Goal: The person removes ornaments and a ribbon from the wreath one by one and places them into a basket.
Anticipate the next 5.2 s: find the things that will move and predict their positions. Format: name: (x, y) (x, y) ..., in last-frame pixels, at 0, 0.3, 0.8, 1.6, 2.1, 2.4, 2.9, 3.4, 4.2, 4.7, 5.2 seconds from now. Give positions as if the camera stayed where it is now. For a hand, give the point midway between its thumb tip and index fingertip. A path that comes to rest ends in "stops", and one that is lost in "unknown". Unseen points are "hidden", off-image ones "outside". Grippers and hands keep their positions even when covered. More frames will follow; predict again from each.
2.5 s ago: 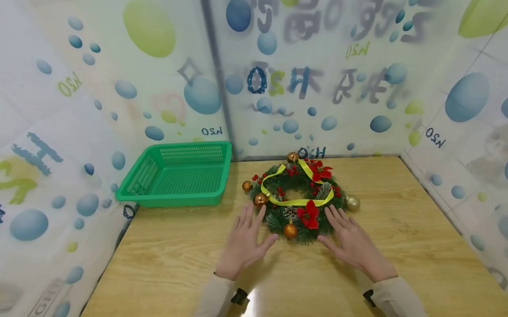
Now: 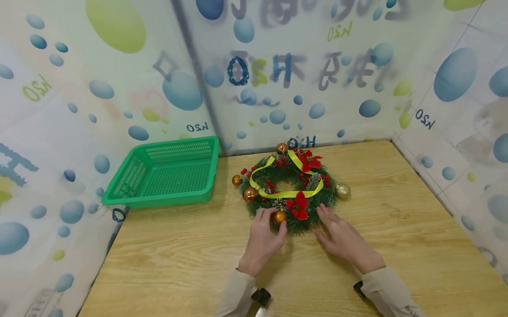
small orange ball ornament: (279, 217) (277, 215) (269, 209) (244, 199) (216, 183) (206, 178) (189, 173) (174, 173) (158, 168) (155, 168) (177, 192)
left hand: (278, 217) (276, 213) (268, 208) (243, 197) (218, 182) (209, 177) (193, 172) (179, 171) (163, 167) (158, 166) (156, 168)

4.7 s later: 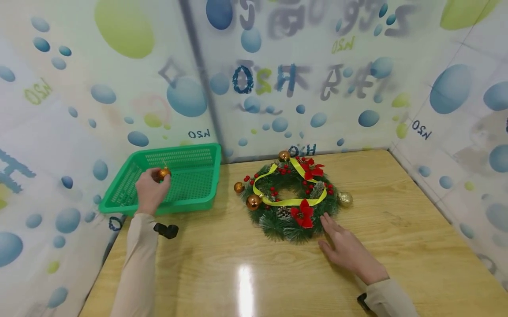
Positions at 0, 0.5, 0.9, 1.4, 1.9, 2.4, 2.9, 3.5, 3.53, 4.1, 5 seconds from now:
small orange ball ornament: (164, 173) (187, 198) (187, 198) hidden hidden hidden hidden hidden hidden hidden hidden
left hand: (160, 172) (158, 175) (165, 176) (173, 178) (184, 176) (196, 173) (210, 178) (232, 185) (233, 186) (248, 195) (252, 198)

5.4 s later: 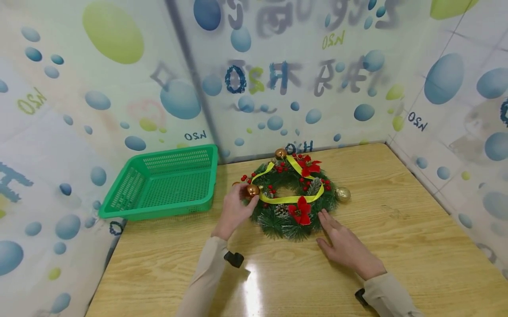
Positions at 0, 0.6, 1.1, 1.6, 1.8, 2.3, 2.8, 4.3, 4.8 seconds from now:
shiny copper ball ornament: (252, 190) (257, 182) (261, 180) (254, 176) (251, 174) (240, 170) (215, 169) (173, 175) (164, 176)
left hand: (250, 191) (255, 180) (260, 178) (252, 175) (250, 174) (237, 169) (213, 168) (168, 174) (160, 174)

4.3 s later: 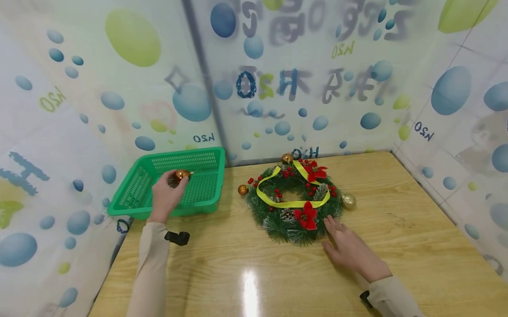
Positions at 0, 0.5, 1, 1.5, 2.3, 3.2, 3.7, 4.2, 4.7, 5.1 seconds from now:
shiny copper ball ornament: (182, 175) (173, 176) (171, 176) (205, 194) stops
left hand: (177, 174) (170, 174) (167, 174) (168, 174) (197, 172) (236, 175) (239, 181) (241, 186) stops

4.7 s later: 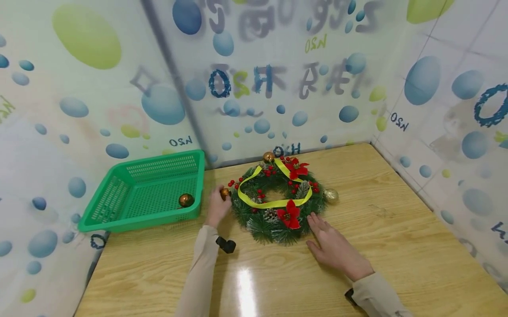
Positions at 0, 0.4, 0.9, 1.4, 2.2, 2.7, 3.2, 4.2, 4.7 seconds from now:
small orange ball ornament: (225, 192) (225, 191) (224, 189) (224, 188) (221, 188) (222, 188) (221, 182) (191, 181) (177, 186)
left hand: (222, 190) (222, 189) (222, 187) (222, 185) (219, 185) (219, 185) (219, 179) (190, 178) (176, 183)

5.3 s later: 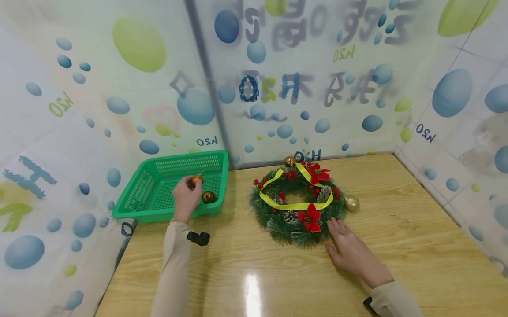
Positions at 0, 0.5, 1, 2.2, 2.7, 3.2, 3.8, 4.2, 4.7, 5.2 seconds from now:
small orange ball ornament: (194, 182) (179, 181) (171, 183) hidden hidden hidden hidden hidden hidden hidden
left hand: (193, 179) (177, 178) (168, 180) (211, 176) (231, 180) (246, 190) (254, 194) (253, 199) (251, 213) (253, 222)
right hand: (324, 233) (324, 233) (323, 232) (324, 233) (324, 233) (324, 232) (323, 232) (322, 228) (325, 220) (327, 212)

